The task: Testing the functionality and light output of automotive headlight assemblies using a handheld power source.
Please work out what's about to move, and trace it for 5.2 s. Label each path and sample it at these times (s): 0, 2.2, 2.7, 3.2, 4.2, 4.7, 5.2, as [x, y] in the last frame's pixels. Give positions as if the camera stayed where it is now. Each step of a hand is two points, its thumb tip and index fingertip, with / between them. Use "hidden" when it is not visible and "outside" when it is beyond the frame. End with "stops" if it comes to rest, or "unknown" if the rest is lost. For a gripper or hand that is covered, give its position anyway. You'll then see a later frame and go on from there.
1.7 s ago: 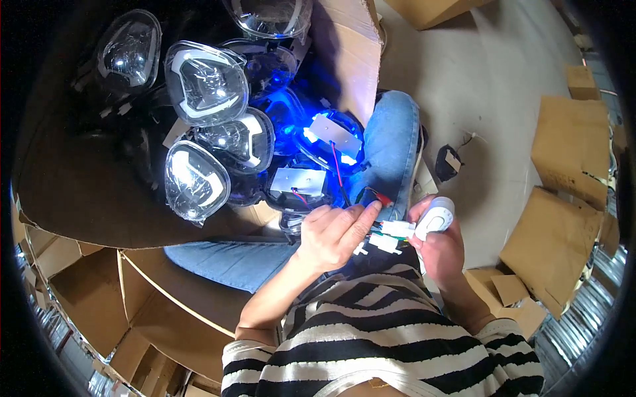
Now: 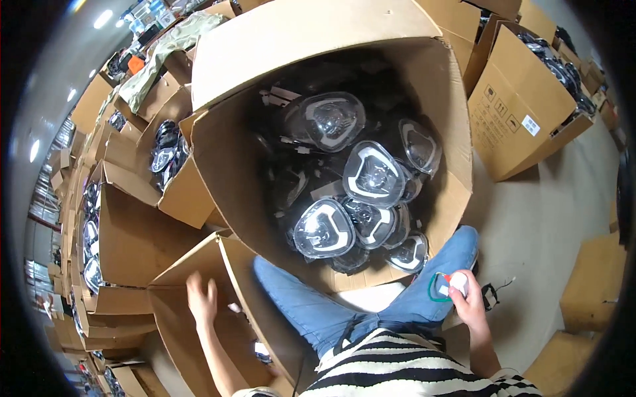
white handheld power tester with wires: [457, 285] [462, 303] [458, 307] [454, 307] [471, 294] [467, 296] [463, 300]
large cardboard box: [333, 159] hidden [333, 195] stops
clear-lens headlight: [407, 252] [407, 252] [407, 252] [407, 252] [413, 245] [408, 236] [398, 240]
right hand: [450, 289]/[454, 278] [454, 308]/[461, 292] [449, 312]/[455, 296] [448, 313]/[451, 297] [457, 307]/[460, 292] stops

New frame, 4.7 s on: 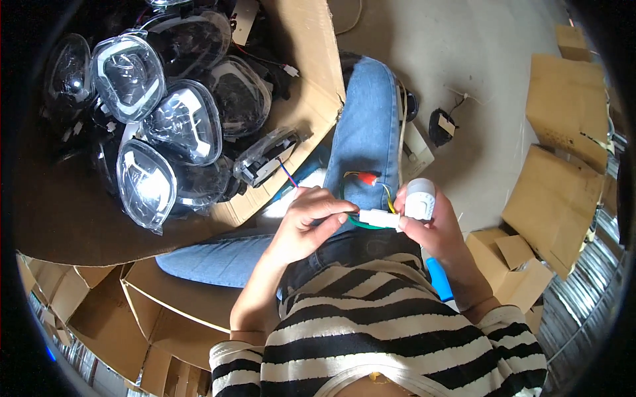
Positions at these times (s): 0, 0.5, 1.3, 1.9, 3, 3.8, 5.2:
white handheld power tester with wires: [419, 200] [415, 202] [412, 196] [398, 195] [419, 187] [416, 201] [434, 179]
clear-lens headlight: [266, 157] [260, 163] [280, 147] [275, 156] [266, 137] [274, 137] [234, 352]
clear-lens headlight: [238, 96] [238, 96] [238, 96] [238, 96] [299, 93] [303, 103] [228, 297]
left hand: [347, 218]/[354, 211] [356, 232]/[363, 226] [293, 74]/[293, 76] [288, 71]/[284, 72] [339, 210]/[350, 192] [344, 219]/[360, 201] unknown
right hand: [404, 222]/[401, 198] [411, 213]/[405, 194] [400, 210]/[401, 187] [390, 207]/[387, 185] [401, 208]/[398, 180] [405, 224]/[399, 197] [455, 171]/[423, 166]

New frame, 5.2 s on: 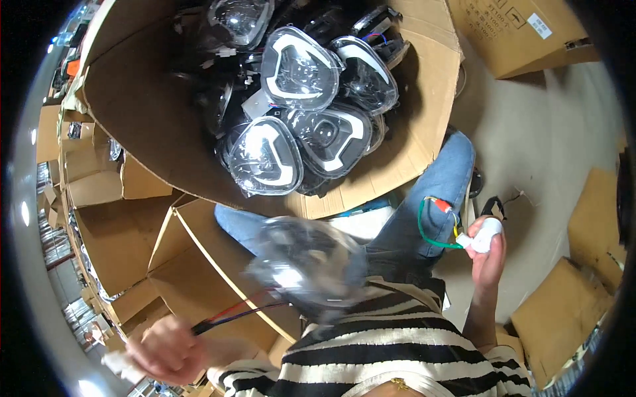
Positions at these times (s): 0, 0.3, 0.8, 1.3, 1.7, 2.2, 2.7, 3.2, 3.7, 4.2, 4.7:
white handheld power tester with wires: [485, 235] [479, 227] [481, 221] [479, 236] [482, 242] [440, 238] [445, 245] [467, 258] [454, 256] [451, 270] [449, 258]
large cardboard box: [273, 99] [273, 99] [273, 99] [290, 46] [299, 79] [280, 93] [288, 125] stops
clear-lens headlight: [326, 286] [169, 293] [259, 289] hidden hidden hidden hidden hidden hidden hidden hidden
clear-lens headlight: [296, 260] [142, 273] [248, 283] hidden hidden hidden hidden hidden hidden hidden hidden
left hand: [126, 359]/[160, 370] [121, 376]/[130, 367] [231, 279]/[230, 279] [149, 5]/outside [160, 85]/[165, 66] [133, 27]/[130, 0] [356, 216]/[353, 199] [397, 264]/[409, 251] [385, 272]/[381, 280] [399, 279]/[397, 285] [394, 285]/[395, 283]
right hand: [500, 233]/[481, 224] [491, 225]/[474, 216] [491, 219]/[476, 212] [478, 235]/[477, 224] [481, 246]/[480, 230] [431, 250]/[432, 234] [436, 256]/[440, 230] [448, 271]/[452, 246] [438, 278]/[436, 248] [435, 287]/[440, 261] [443, 269]/[442, 247]

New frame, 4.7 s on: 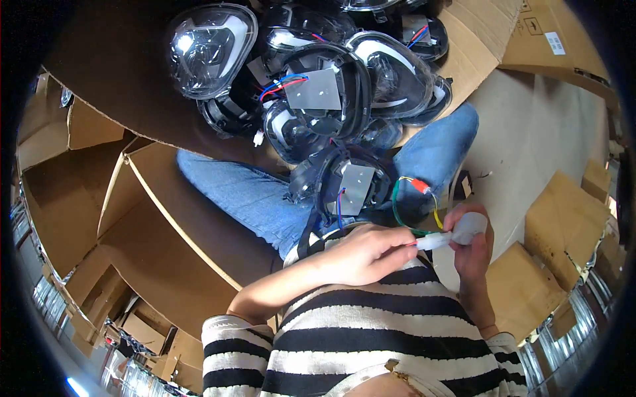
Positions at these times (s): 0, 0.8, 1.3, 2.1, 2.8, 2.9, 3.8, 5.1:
white handheld power tester with wires: [468, 228] [452, 222] [418, 234] [436, 240] [469, 226] [474, 219] [497, 196] [476, 206]
clear-lens headlight: [350, 187] [355, 187] [323, 203] [340, 192] [354, 191] [357, 192] [354, 213] [300, 199]
clear-lens headlight: [316, 89] [319, 98] [255, 179] [278, 179] [294, 176] [305, 177] [339, 168] [243, 161]
left hand: [413, 256]/[409, 253] [270, 129]/[278, 118] [252, 285]/[232, 263] [367, 261]/[367, 261] [418, 245]/[412, 242] [427, 239]/[422, 238] [451, 218]/[444, 212] [321, 91]/[327, 103]
right hand: [463, 240]/[459, 216] [430, 233]/[443, 203] [404, 245]/[409, 215] [418, 265]/[418, 232] [452, 248]/[459, 213] [460, 239]/[466, 205] [516, 190]/[495, 179] [477, 210]/[469, 192]

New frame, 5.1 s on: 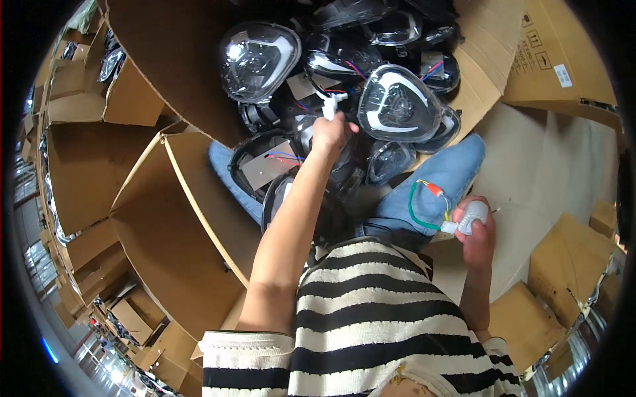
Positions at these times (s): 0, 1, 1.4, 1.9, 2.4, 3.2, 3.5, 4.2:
white handheld power tester with wires: [473, 217] [413, 179] [405, 177] [405, 171] [402, 167] [445, 171] [446, 183] [439, 195]
clear-lens headlight: [313, 210] [312, 222] [309, 221] [308, 222] [308, 224] [314, 225] [313, 221] [267, 216]
clear-lens headlight: [266, 166] [272, 164] [270, 162] [271, 160] [269, 163] [269, 165] [275, 164] [225, 173]
left hand: [342, 113]/[347, 124] [361, 183]/[363, 190] [361, 185]/[363, 191] [364, 180]/[365, 184] [364, 174]/[362, 177] [331, 143]/[336, 162] [349, 182]/[352, 186] [107, 351]/[127, 344]
right hand: [474, 220]/[467, 205] [401, 198]/[402, 171] [398, 193]/[398, 166] [396, 188]/[397, 163] [396, 180]/[397, 161] [451, 162]/[439, 164] [450, 177]/[439, 176] [434, 201]/[433, 185]

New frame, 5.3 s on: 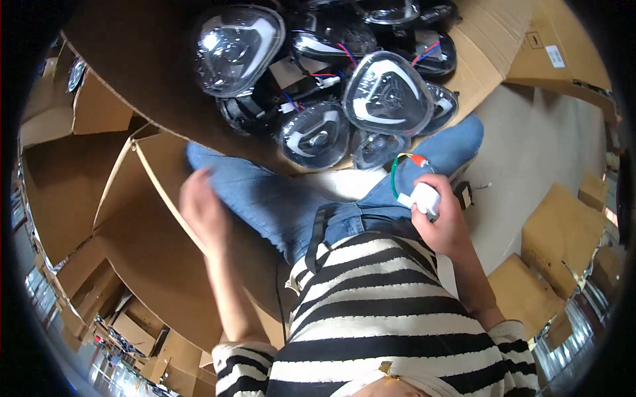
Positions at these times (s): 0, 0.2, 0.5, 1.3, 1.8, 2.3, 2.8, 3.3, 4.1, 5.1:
white handheld power tester with wires: [425, 198] [422, 201] [414, 195] [428, 184] [414, 170] [413, 177] [421, 183] [435, 187] [426, 181] [430, 223]
clear-lens headlight: [314, 137] [314, 137] [319, 144] [325, 144] [336, 141] [334, 144] [329, 148] [319, 157] [325, 158] [316, 153]
clear-lens headlight: hidden hidden hidden [308, 123] [308, 123] [308, 123] [308, 123] [308, 123] [304, 121] [297, 149]
left hand: [204, 179]/[206, 169] [289, 130]/[282, 119] [308, 143]/[295, 136] [357, 171]/[367, 142] [348, 177]/[369, 145] [351, 184]/[371, 155] [355, 184]/[370, 156] [377, 195]/[391, 166] [315, 120]/[320, 119] [352, 217]/[359, 181]
right hand: [419, 205]/[421, 181] [412, 209]/[416, 184] [407, 203]/[409, 176] [413, 205]/[407, 174] [402, 191]/[397, 165] [401, 196]/[399, 166] [405, 199]/[407, 174] [426, 205]/[422, 178] [416, 196]/[414, 179] [411, 241]/[412, 214]

